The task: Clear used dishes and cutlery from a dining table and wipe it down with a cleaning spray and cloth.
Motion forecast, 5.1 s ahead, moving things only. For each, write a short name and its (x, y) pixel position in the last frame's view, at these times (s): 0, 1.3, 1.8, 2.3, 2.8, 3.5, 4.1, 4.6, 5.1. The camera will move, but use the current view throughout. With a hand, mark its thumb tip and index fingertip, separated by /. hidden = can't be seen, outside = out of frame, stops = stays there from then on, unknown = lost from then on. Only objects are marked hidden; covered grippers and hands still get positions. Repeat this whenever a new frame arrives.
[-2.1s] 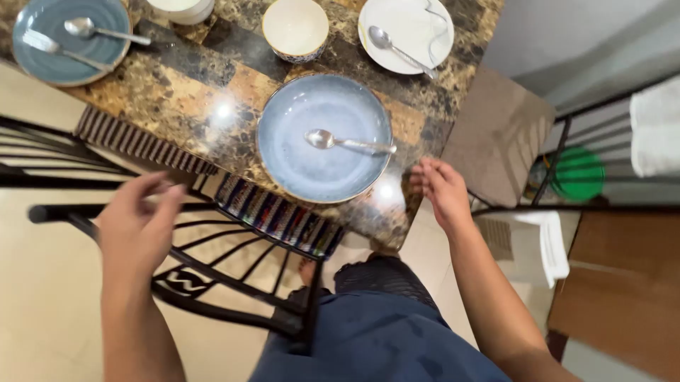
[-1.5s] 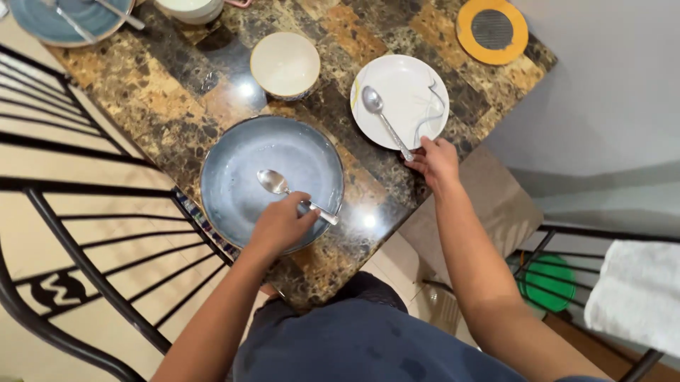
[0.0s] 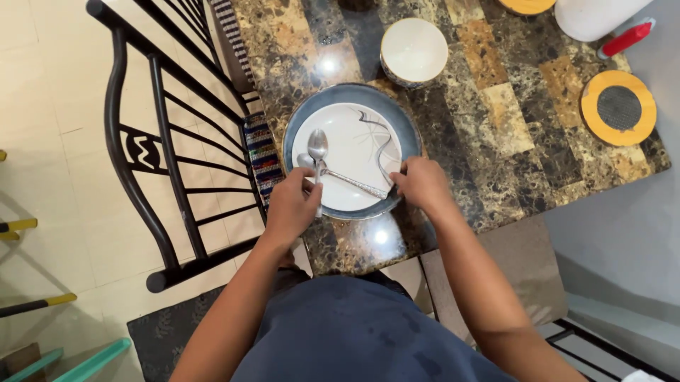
large deep blue plate: (353, 152) (313, 111) (306, 62) (309, 37) (283, 16) stops
white plate with swirl pattern: (346, 156) (315, 111) (307, 65) (307, 39) (279, 17) stops
plain metal spoon: (318, 166) (310, 107) (305, 58) (304, 39) (275, 26) stops
metal spoon with patterned handle: (340, 176) (300, 124) (289, 74) (287, 47) (255, 18) stops
metal fork: outside outside outside outside outside outside outside outside (283, 17)
metal spoon: outside outside outside outside outside outside outside outside (292, 21)
left hand: (320, 186)/(313, 174) (110, 201)/(111, 177) (30, 142)/(42, 129) outside outside outside outside outside outside
right hand: (392, 175)/(400, 177) (332, 167)/(327, 162) (308, 121)/(305, 119) (299, 84)/(302, 82) (258, 3)/(287, 7) outside outside outside (268, 22)/(279, 29)

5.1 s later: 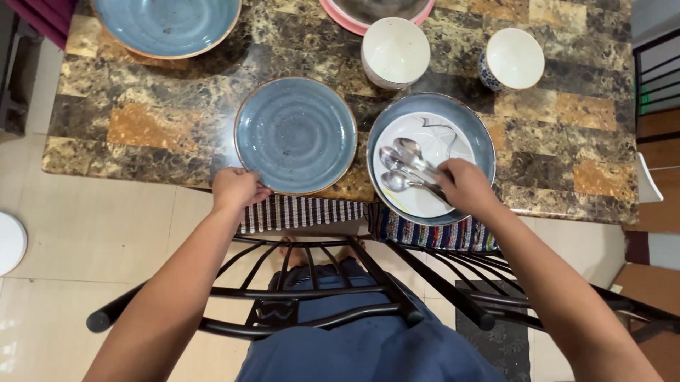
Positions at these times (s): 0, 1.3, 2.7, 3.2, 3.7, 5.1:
metal spoon with patterned handle: (412, 185) (469, 151) (436, 158) (449, 166) stops
small blue plate: (295, 136) (332, 137) (436, 162) (436, 162) (436, 162) hidden
metal fork: (421, 161) (468, 132) (436, 140) (447, 155) (447, 155) (455, 146)
metal spoon: (418, 155) (472, 131) (446, 142) (452, 155) (452, 155) (435, 150)
wide blue bowl with brown rim: (166, 15) (166, 15) (166, 15) (166, 15) (182, 6) (443, 159)
left hand: (257, 172)/(258, 177) (279, 165)/(273, 156) (357, 136)/(348, 142) (215, 55)/(225, 68) (201, 63)/(198, 57) (391, 186)/(392, 173)
right hand: (438, 176)/(440, 170) (485, 166)/(493, 157) (451, 177)/(459, 161) (424, 93)/(433, 82) (437, 75)/(444, 78) (463, 177)/(471, 176)

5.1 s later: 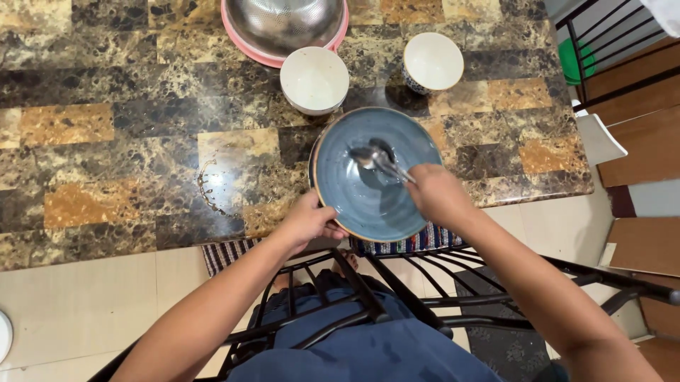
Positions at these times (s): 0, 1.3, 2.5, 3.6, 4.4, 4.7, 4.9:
large deep blue plate: (372, 174) (372, 174) (372, 174) (374, 172) (433, 150) (527, 158) (623, 187)
metal spoon with patterned handle: (394, 175) (394, 175) hidden (434, 173) (497, 162) (605, 186) outside
metal fork: (380, 162) (382, 138) (382, 138) (384, 134) (523, 73) outside outside
metal spoon: (382, 160) (390, 187) hidden hidden hidden hidden hidden
wide blue bowl with brown rim: (378, 174) (384, 174) (384, 174) (382, 173) (443, 151) (538, 161) (637, 191)
white bowl: (314, 81) (315, 67) (383, 188) (382, 186) (438, 164) (529, 170) (624, 195)
blue-patterned bowl with yellow rim: (432, 63) (434, 69) (398, 176) (382, 180) (438, 160) (531, 164) (627, 189)
left hand: (338, 209)/(340, 194) (289, 96)/(300, 95) (346, 181)/(343, 179) (353, 174)/(308, 160) (413, 150)/(375, 113) (514, 149)/(466, 111) (631, 175)/(591, 145)
right hand: (408, 184)/(417, 181) (451, 91)/(438, 94) (434, 174)/(427, 171) (452, 155)/(426, 161) (502, 160)/(492, 147) (604, 172)/(584, 157) outside/(672, 194)

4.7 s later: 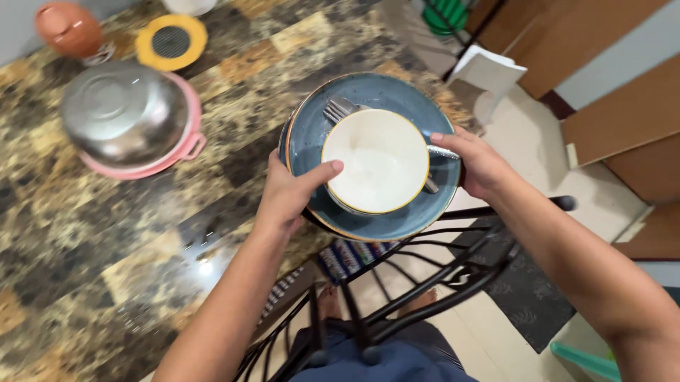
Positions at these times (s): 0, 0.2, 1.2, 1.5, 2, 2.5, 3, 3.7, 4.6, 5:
large deep blue plate: (365, 158) (455, 141) outside outside outside outside outside outside hidden hidden
metal spoon with patterned handle: (438, 151) (520, 136) outside outside outside outside outside outside hidden hidden
metal fork: (338, 110) (541, 82) outside outside outside outside outside outside hidden hidden
wide blue bowl with brown rim: (374, 157) (470, 138) outside outside outside outside outside outside outside outside
white bowl: (373, 168) (465, 146) outside outside outside outside outside outside outside outside
blue-patterned bowl with yellow rim: (375, 160) (468, 139) outside outside outside outside outside outside outside outside
left hand: (337, 164)/(299, 143) (442, 137)/(414, 119) outside outside outside outside outside outside outside outside
right hand: (435, 136)/(423, 127) (534, 120)/(516, 119) outside outside outside outside outside outside outside outside

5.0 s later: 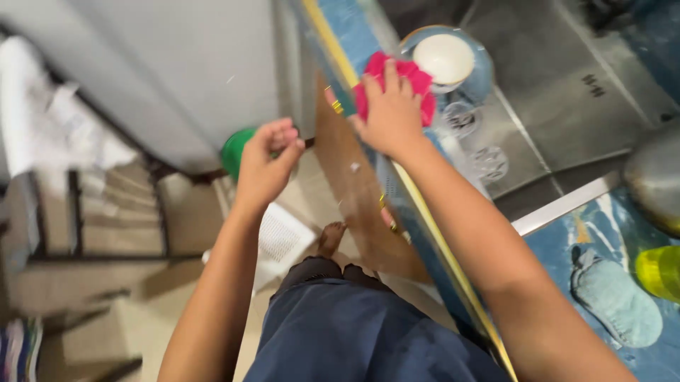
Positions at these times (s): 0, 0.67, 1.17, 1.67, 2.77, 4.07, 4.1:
pink cleaning cloth: (394, 90) (251, 329) outside outside outside outside outside
left hand: (299, 144)/(289, 123) (202, 354)/(198, 336) outside outside outside outside outside
right hand: (356, 124)/(365, 76) (250, 309)/(237, 290) outside/(79, 365) outside outside outside outside

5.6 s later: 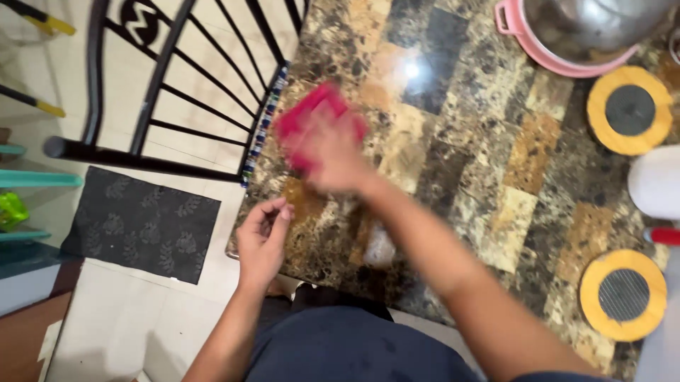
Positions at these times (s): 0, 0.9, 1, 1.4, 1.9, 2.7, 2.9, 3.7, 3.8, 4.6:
pink cleaning cloth: (320, 127) (419, 231) (389, 195) (425, 95) (269, 175) (333, 29) (349, 17) outside outside outside
left hand: (285, 212)/(285, 201) (345, 191)/(346, 185) (320, 188)/(321, 183) (220, 210)/(222, 203) (115, 195)/(127, 185) (73, 10)/(88, 10) outside outside outside outside
right hand: (307, 176)/(285, 140) (391, 256)/(404, 219) (371, 239)/(361, 202) (382, 105)/(407, 71) (235, 191)/(253, 156) (302, 14)/outside outside outside outside outside

